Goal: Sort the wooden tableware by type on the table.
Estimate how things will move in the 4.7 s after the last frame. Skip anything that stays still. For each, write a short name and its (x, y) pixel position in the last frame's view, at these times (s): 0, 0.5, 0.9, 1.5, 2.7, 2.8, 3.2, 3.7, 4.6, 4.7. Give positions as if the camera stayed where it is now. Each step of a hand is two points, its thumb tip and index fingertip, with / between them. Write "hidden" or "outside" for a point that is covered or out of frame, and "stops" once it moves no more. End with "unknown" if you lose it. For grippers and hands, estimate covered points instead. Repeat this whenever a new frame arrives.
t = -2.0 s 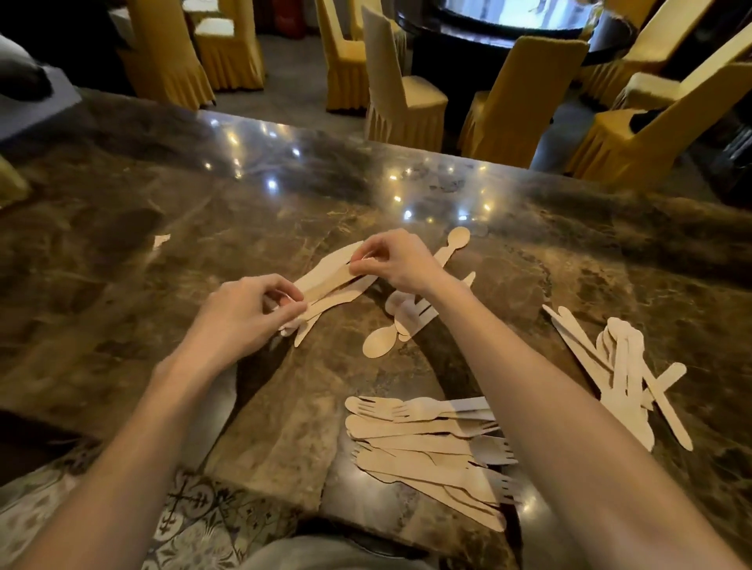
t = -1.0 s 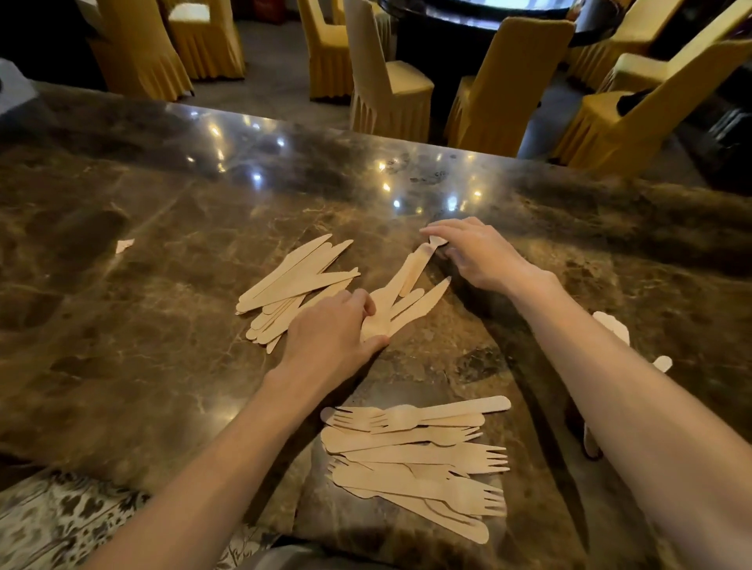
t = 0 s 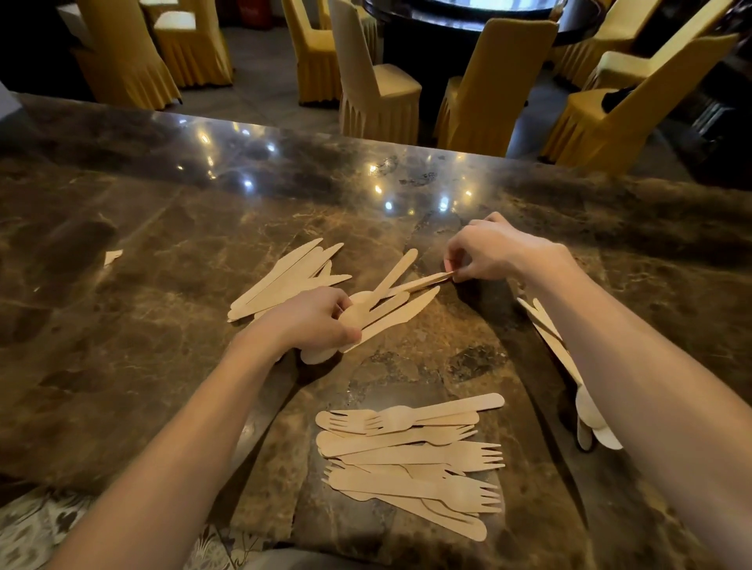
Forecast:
wooden knife: (394, 320) (394, 320) (394, 320) (394, 320) (388, 324) (394, 322) (402, 315) (400, 312) (275, 273) (283, 265)
wooden spoon: (411, 286) (562, 277) (619, 364) (612, 385) hidden hidden hidden hidden hidden hidden
pair of wooden spoons: (360, 307) (401, 273) (587, 311) (614, 362) (595, 360) (595, 360) (595, 360) (595, 360) hidden hidden
wooden spoon: hidden (411, 291) (411, 291) (411, 291) (374, 286) (397, 276) (615, 343) (614, 361) hidden hidden
left hand: (361, 337)/(359, 316) (390, 298)/(389, 270) (560, 316)/(567, 265) (597, 356)/(587, 332) (383, 328)/(373, 308) (385, 322)/(376, 303) (409, 317)/(395, 303) (409, 317)/(396, 307) (294, 269)/(279, 274) (294, 269)/(282, 273)
right hand: (448, 274)/(446, 269) (543, 286)/(553, 265) (604, 362)/(620, 359) (593, 377)/(599, 375) (390, 281)/(389, 276) (411, 267)/(412, 260) (584, 324)/(596, 321) (581, 337)/(591, 339) (447, 334)/(460, 324) (441, 332)/(453, 321)

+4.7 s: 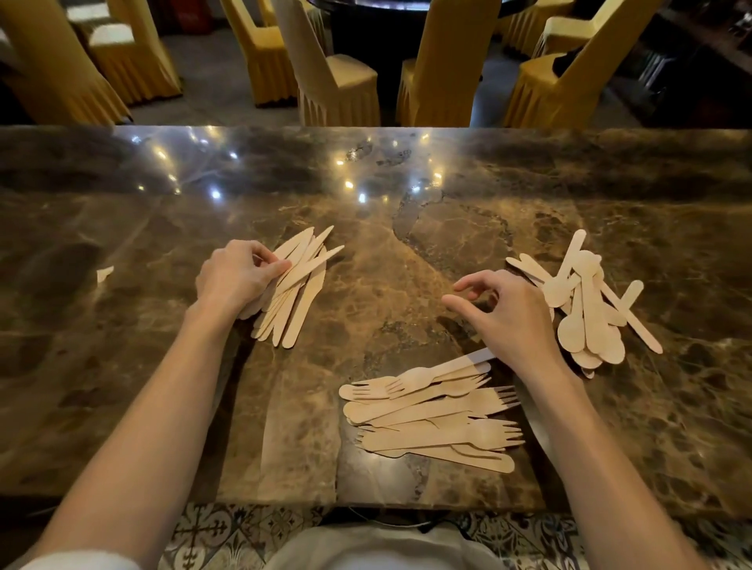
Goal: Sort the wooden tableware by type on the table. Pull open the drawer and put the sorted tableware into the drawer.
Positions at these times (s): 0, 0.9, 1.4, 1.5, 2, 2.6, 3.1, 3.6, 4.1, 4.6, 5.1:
bunch of wooden forks: (432, 417) (432, 417) (432, 417) (432, 417) (432, 417) (432, 417) (432, 417) (432, 417) (416, 411) (420, 388) (410, 384)
white drawer with black handle: hidden (401, 500) (401, 500) (401, 500) (401, 510) outside outside outside stops
left hand: (292, 258)/(280, 264) (324, 399)/(314, 363) (329, 402)/(317, 361) (330, 404)/(318, 363) (325, 402)/(319, 365) (323, 406)/(317, 369) (322, 413)/(316, 370) (321, 410)/(315, 373) (392, 481)/(371, 363) (409, 458)/(396, 348) (404, 425)/(398, 372)
right hand: (444, 293)/(453, 282) (476, 429)/(472, 417) (471, 540)/(455, 540) (460, 528)/(436, 514) (442, 519)/(425, 543) outside outside outside (426, 534)/(449, 387) (427, 481)/(442, 353) (412, 429)/(420, 370)

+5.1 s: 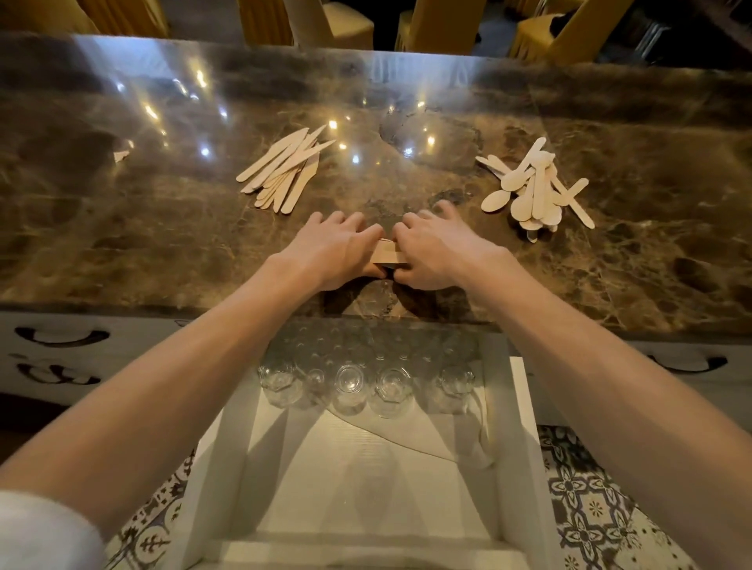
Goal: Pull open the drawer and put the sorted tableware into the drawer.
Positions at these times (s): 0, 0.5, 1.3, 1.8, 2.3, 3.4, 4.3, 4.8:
bunch of wooden forks: (388, 253) (372, 247) (439, 172) (408, 218) (407, 213) (436, 327) (446, 469) (436, 472)
left hand: (380, 267)/(377, 231) (363, 253)/(371, 223) (456, 114)/(446, 56) (444, 135)/(452, 107) (449, 127)/(446, 138) (340, 236)/(333, 206) (343, 243)/(332, 207) (342, 242)/(331, 207)
right hand: (386, 269)/(395, 231) (381, 256)/(387, 242) (388, 191)/(399, 192) (380, 221)/(397, 223) (376, 212)/(387, 215) (404, 327)/(402, 326) (435, 473)/(446, 469) (426, 463)/(443, 494)

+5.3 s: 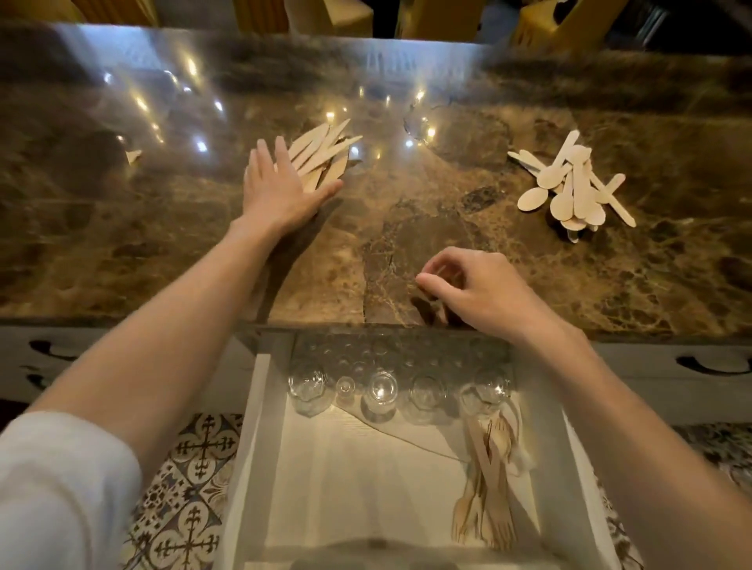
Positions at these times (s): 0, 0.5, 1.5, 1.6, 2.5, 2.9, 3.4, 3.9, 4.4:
bunch of wooden knives: (315, 156) (315, 166) (350, 141) (353, 128) (412, 219) (416, 200) (416, 198) (470, 234) (408, 462)
left hand: (340, 182)/(277, 139) (323, 183)/(293, 170) (345, 164)/(345, 162) (375, 159)/(376, 157) (443, 239)/(442, 246) (429, 210)/(442, 206) (425, 234)/(443, 221) (368, 219)/(336, 180) (353, 225)/(318, 190)
right hand: (413, 278)/(421, 278) (395, 260)/(410, 232) (397, 251)/(411, 227) (401, 235)/(418, 207) (380, 152)/(377, 128) (372, 185)/(437, 92) (396, 200)/(401, 191) (447, 228)/(439, 242) (398, 452)/(401, 459)

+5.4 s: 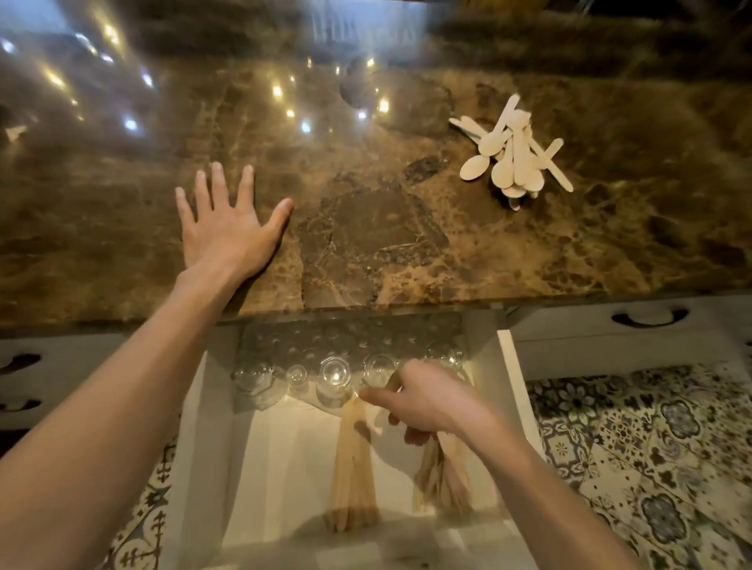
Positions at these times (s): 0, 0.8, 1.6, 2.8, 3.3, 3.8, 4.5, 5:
bunch of wooden spoons: (512, 153) (504, 152) (470, 145) (453, 136) (398, 149) (394, 153) (404, 144) (353, 209)
wooden spoon: (484, 157) (484, 157) (484, 157) (411, 114) hidden hidden hidden hidden
left hand: (286, 202)/(245, 165) (290, 195)/(260, 163) (290, 196)/(263, 168) (386, 153)/(398, 129) (416, 223)/(411, 167) (409, 206)/(416, 189) (397, 209)/(383, 169) (244, 197)/(208, 162)
right hand: (358, 389)/(392, 419) (451, 127)/(526, 112) (448, 140)/(472, 98) (405, 106)/(457, 85) (361, 152)/(408, 95) (363, 168)/(446, 65) (379, 149)/(371, 160) (320, 188)/(319, 197)

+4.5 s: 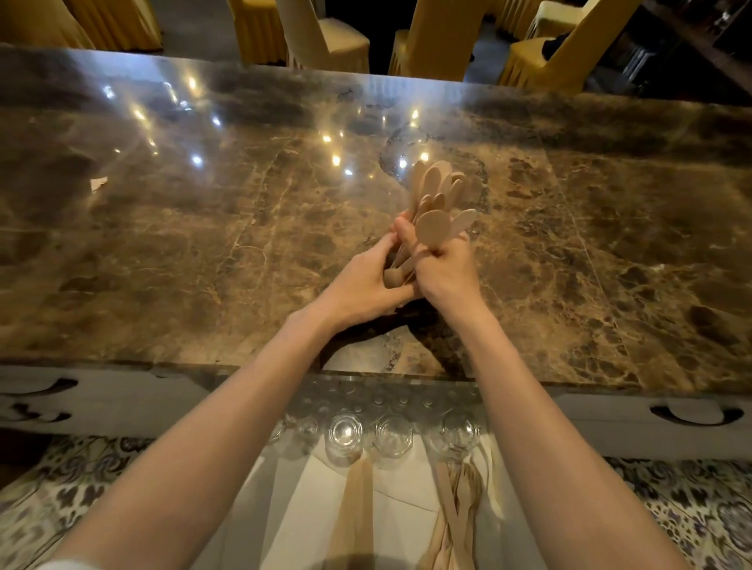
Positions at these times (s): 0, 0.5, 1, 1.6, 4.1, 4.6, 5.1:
bunch of wooden spoons: (430, 223) (372, 287) (276, 509) (238, 524) (259, 491) hidden hidden
white drawer with black handle: (370, 494) (370, 494) (370, 494) (370, 494) (379, 518) (381, 445) (381, 404)
left hand: (418, 283)/(409, 241) (277, 257)/(250, 221) (271, 257)/(246, 221) (272, 259)/(247, 225) (352, 311)/(327, 268) (351, 304)/(328, 263) (355, 301)/(333, 262)
right hand: (405, 227)/(397, 236) (345, 263)/(343, 270) (253, 486)/(253, 493) (220, 526)/(250, 509) outside (397, 473)/(384, 464) (403, 393)/(396, 401)

